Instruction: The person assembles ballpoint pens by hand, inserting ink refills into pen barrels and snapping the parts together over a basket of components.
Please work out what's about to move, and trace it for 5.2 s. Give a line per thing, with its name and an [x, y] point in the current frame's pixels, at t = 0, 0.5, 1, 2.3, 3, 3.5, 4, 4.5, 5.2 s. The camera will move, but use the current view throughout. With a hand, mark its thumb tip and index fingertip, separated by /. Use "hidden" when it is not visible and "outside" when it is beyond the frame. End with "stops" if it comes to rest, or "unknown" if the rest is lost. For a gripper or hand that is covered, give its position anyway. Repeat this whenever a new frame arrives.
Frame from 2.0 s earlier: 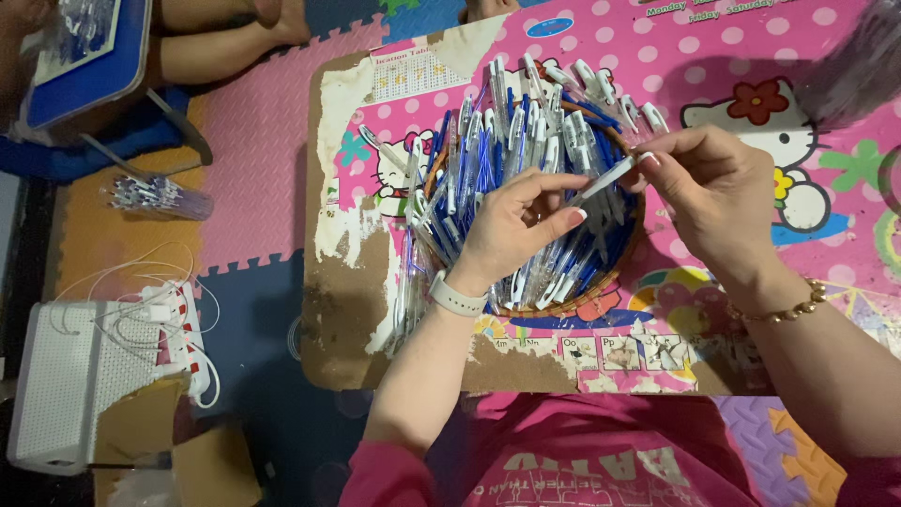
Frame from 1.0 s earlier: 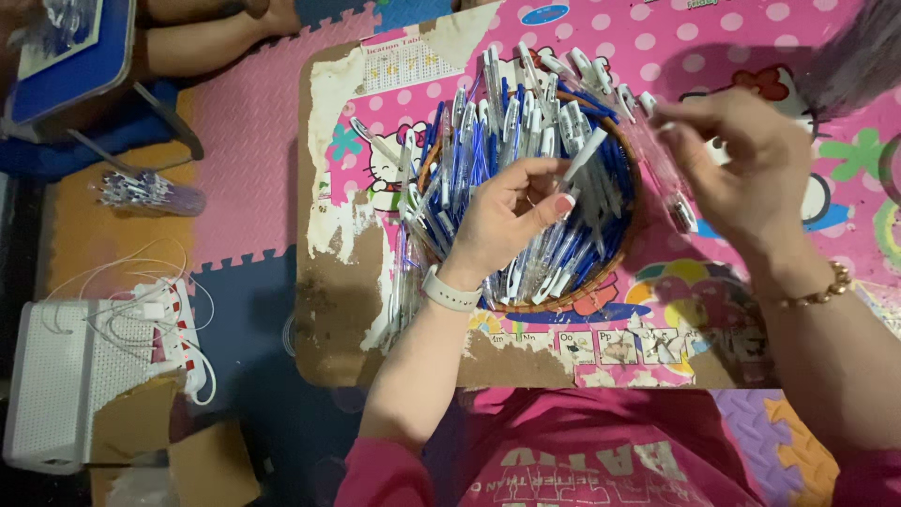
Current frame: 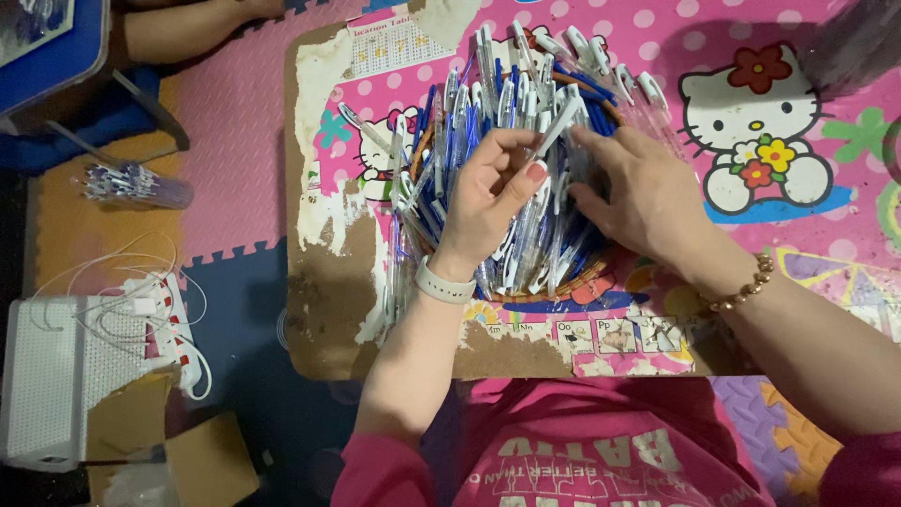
clear pen barrel with white clip: [538, 155] [539, 155] [530, 151] [539, 155] [535, 151] [507, 136] stops
left hand: [539, 167]/[541, 142] [531, 162]/[559, 146] [531, 162]/[543, 135] [543, 165]/[551, 155] [541, 165]/[562, 159] [511, 150]/[525, 125] [509, 148]/[523, 135] [520, 153]/[529, 128] [512, 148]/[525, 133]
right hand: [578, 191]/[577, 130] [611, 144]/[606, 114] [620, 147]/[610, 124] [602, 171]/[615, 171] [615, 159]/[605, 108] [641, 119]/[631, 109] [631, 124]/[622, 114] [605, 117]/[600, 82] [567, 215]/[569, 172]

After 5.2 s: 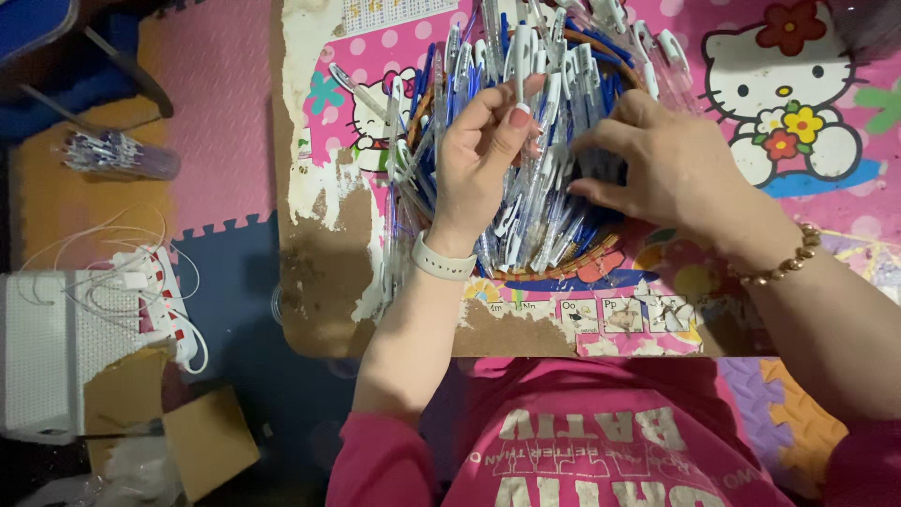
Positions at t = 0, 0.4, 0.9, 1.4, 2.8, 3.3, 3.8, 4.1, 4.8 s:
clear pen barrel with white clip: [520, 101] [515, 99] [512, 98] [512, 99] [546, 119] [542, 116] [568, 131] [576, 139] [579, 144]
thin blue ink refill: hidden hidden hidden hidden [669, 48] [680, 49] [726, 51] [731, 54] hidden
left hand: [521, 116]/[534, 99] [517, 115]/[531, 96] [514, 114]/[530, 92] [512, 113]/[528, 80] [541, 131]/[566, 104] [537, 125]/[564, 124] [557, 143]/[581, 125] [566, 149]/[586, 130] [571, 155]/[588, 150]
right hand: [576, 190]/[579, 143] [619, 147]/[621, 138] [617, 137]/[617, 130] [591, 142]/[564, 133] [743, 34]/[732, 26] [761, 5]/[751, 21] [787, 20]/[807, 4] [801, 17]/outside [642, 106]/[643, 93]

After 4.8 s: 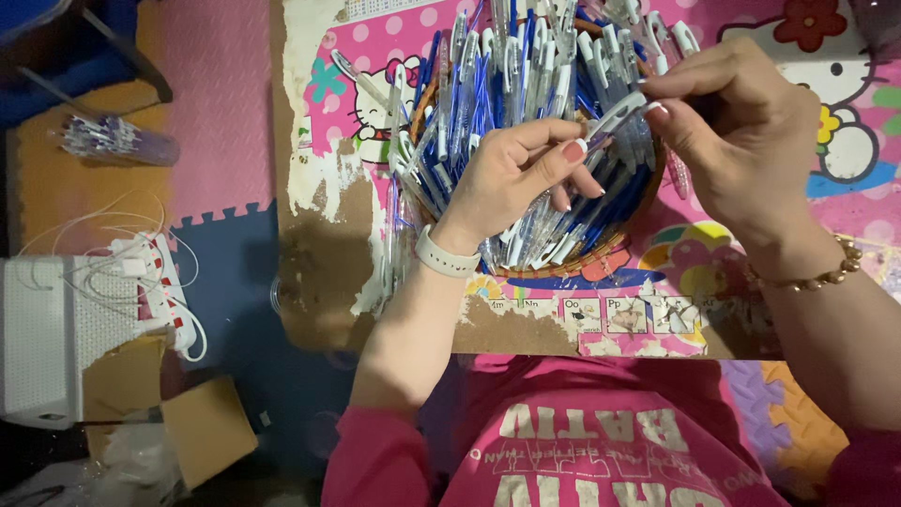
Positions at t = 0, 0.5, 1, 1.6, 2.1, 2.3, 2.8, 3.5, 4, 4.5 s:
clear pen barrel with white clip: [587, 141] [586, 135] [588, 146] [587, 141] [587, 140] [593, 145] [590, 148] [597, 151] [598, 153] [602, 157]
dark blue pen insert tube: hidden [718, 91] [678, 121] [631, 133] [646, 114] [700, 80] [710, 75] [710, 78] [694, 88] [695, 93]
left hand: [578, 152]/[596, 147] [581, 154]/[599, 141] [584, 158]/[600, 143] [587, 153]/[599, 127] [586, 156]/[598, 134] [588, 159]/[601, 138] [587, 159]/[603, 144] [591, 160]/[606, 143] [591, 166]/[607, 143] [596, 172]/[610, 148]
right hand: [654, 102]/[655, 89] [701, 90]/[656, 73] [697, 95]/[670, 45] [626, 147]/[643, 66] [661, 113]/[691, 72] [719, 71]/[757, 45] [738, 64]/[777, 39] [735, 72]/[776, 39] [721, 80]/[740, 57] [718, 79]/[746, 65]

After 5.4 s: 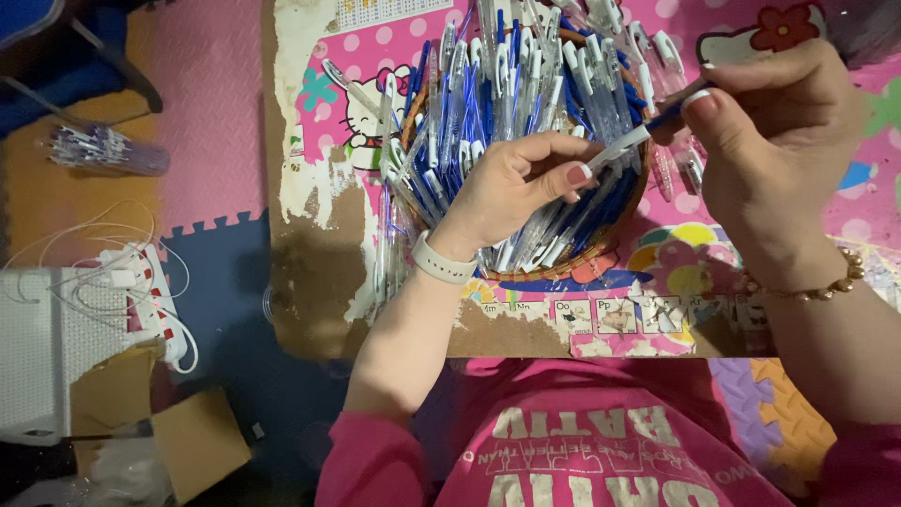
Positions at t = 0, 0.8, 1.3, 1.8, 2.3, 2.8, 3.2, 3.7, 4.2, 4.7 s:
clear pen barrel with white clip: [590, 166] [589, 174] [563, 151] [558, 148] [576, 151] [590, 167] [581, 171] stops
dark blue pen insert tube: [677, 107] [670, 118] [602, 54] [585, 54] [632, 70] [666, 99] [656, 107] [637, 112] hidden hidden
left hand: [586, 178]/[602, 153] [589, 184]/[608, 158] [556, 159]/[576, 136] [553, 157]/[570, 126] [572, 165]/[589, 135] [583, 175]/[601, 163] [578, 181]/[593, 167] [576, 176]/[591, 160] [576, 179]/[589, 166] [577, 181]/[594, 168]
right hand: [695, 89]/[722, 84] [700, 108]/[726, 84] [607, 30]/[626, 39] [587, 36]/[604, 32] [653, 36]/[648, 17] [689, 80]/[699, 67] [677, 100]/[691, 80] [649, 111]/[657, 104] [635, 125]/[636, 114] [647, 113]/[647, 104]

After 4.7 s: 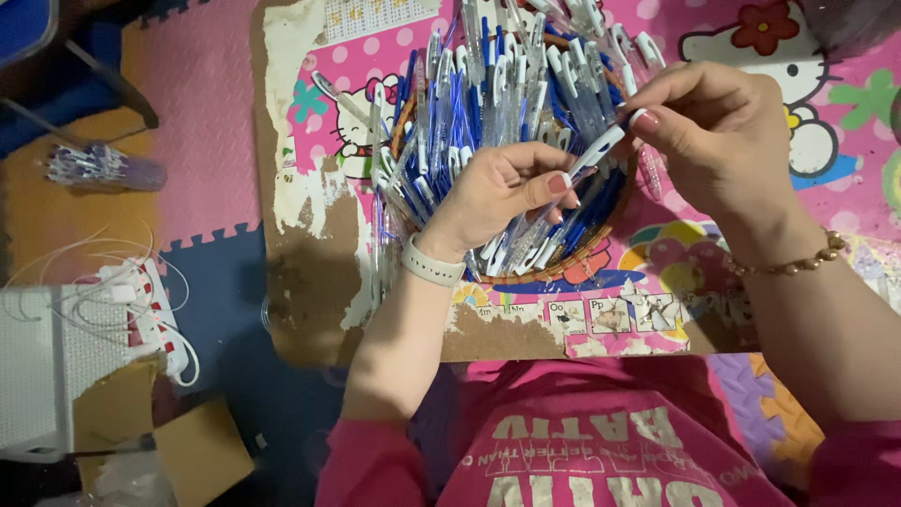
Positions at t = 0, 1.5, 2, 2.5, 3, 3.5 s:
right hand: [631, 116]/[632, 107] [627, 121]/[627, 114] [617, 123]/[611, 118] [630, 110]/[625, 98] [630, 112]/[620, 105] [623, 113]/[614, 116]

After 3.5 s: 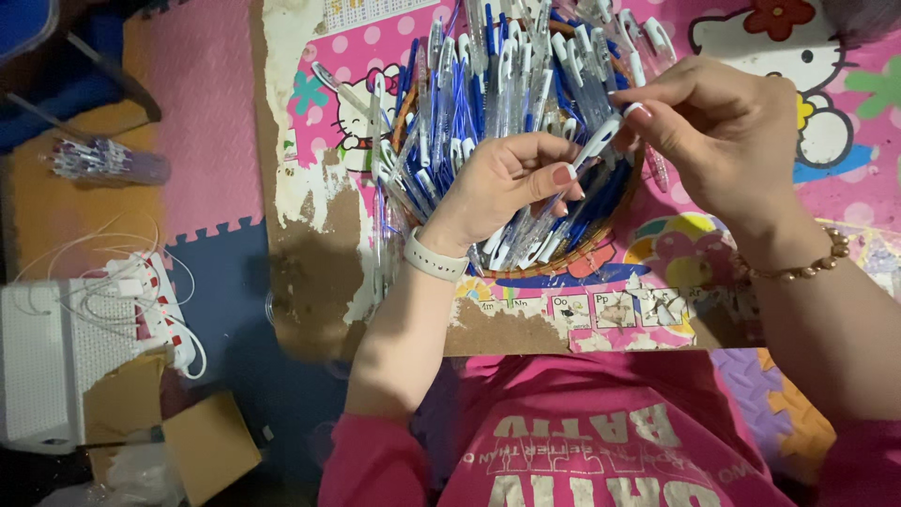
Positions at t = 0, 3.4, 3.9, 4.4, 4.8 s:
left hand: [571, 175]/[583, 159] [558, 152]/[588, 132] [538, 138]/[572, 118] [534, 139]/[553, 129] [532, 137]/[551, 129]

